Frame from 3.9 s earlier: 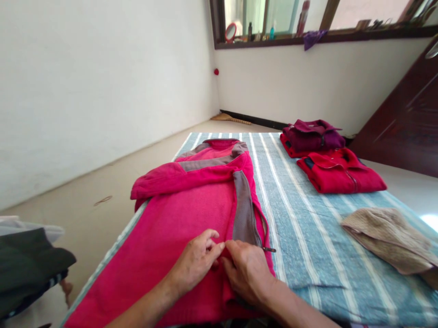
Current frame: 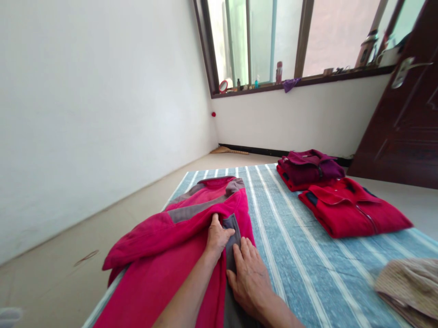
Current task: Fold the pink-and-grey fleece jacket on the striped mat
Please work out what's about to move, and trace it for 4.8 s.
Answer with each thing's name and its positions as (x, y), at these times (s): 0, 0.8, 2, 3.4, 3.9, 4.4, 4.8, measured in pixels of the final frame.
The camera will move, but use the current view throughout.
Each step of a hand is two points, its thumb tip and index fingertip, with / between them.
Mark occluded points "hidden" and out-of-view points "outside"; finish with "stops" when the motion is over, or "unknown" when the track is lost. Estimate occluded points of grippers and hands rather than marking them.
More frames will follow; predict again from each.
pink-and-grey fleece jacket: (181, 255) (185, 233) (187, 220) (188, 217) (193, 212) stops
left hand: (235, 231)/(224, 215) (225, 210)/(223, 211) (243, 179)/(240, 177) (244, 178)/(241, 176) (244, 177)/(241, 176) (245, 173)/(243, 173) (243, 178)/(242, 176)
right hand: (232, 272)/(234, 247) (226, 248)/(225, 236) (224, 248)/(223, 241) unknown

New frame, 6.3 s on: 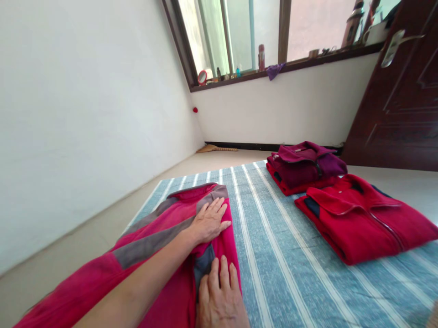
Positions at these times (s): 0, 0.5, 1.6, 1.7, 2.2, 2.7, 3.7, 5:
pink-and-grey fleece jacket: (174, 282) (159, 306) (149, 305) (148, 305) (149, 304) (139, 308) (139, 296) (144, 285)
left hand: (229, 222)/(227, 206) (223, 233)/(223, 216) (77, 290)/(58, 305) (63, 293)/(38, 310) (32, 305)/(42, 291) (176, 271)/(188, 265) (195, 247)/(196, 253) (204, 220)/(210, 219)
right hand: (204, 296)/(206, 275) (203, 301)/(202, 281) (213, 236)/(216, 220) (212, 236)/(216, 220) (206, 237)/(215, 219) (206, 238)/(215, 219) (204, 240)/(214, 219) (203, 240)/(210, 219)

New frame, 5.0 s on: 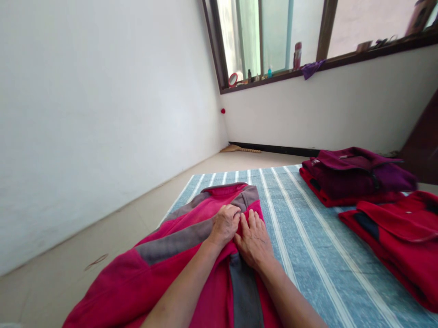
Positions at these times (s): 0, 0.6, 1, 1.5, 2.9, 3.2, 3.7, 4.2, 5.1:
pink-and-grey fleece jacket: (185, 264) (186, 264) (187, 263) (188, 267) (188, 282) (188, 282) (186, 279) stops
left hand: (237, 215)/(242, 215) (242, 216)/(243, 215) (227, 210)/(230, 211) (227, 236)/(230, 224) (231, 239)/(231, 226) (231, 239)/(230, 225) stops
right hand: (235, 234)/(242, 215) (234, 234)/(240, 215) (233, 234)/(239, 214) (235, 234)/(242, 214) (232, 223)/(236, 210) stops

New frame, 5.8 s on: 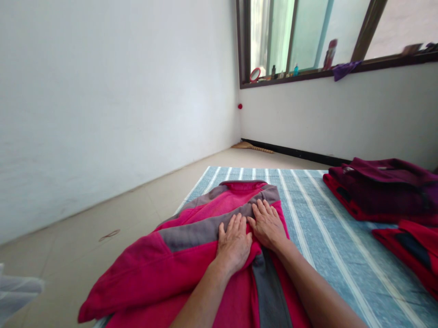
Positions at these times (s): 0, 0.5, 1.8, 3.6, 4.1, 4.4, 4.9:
pink-and-grey fleece jacket: (202, 264) (202, 265) (207, 277) (204, 268) (207, 270) (205, 280) (203, 282)
left hand: (248, 233)/(245, 219) (248, 233)/(245, 218) (128, 251)/(128, 267) unknown

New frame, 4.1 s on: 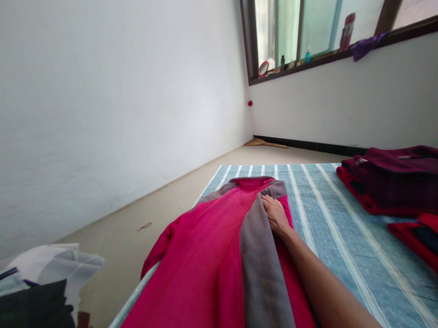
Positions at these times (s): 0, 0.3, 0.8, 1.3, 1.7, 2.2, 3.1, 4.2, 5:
pink-and-grey fleece jacket: (219, 253) (217, 260) (214, 261) (215, 267) (208, 283) outside outside outside outside
right hand: (260, 207)/(255, 200) (263, 197)/(258, 200) (263, 206)/(258, 195) (264, 205)/(258, 200) (271, 212)/(265, 208) outside outside outside outside

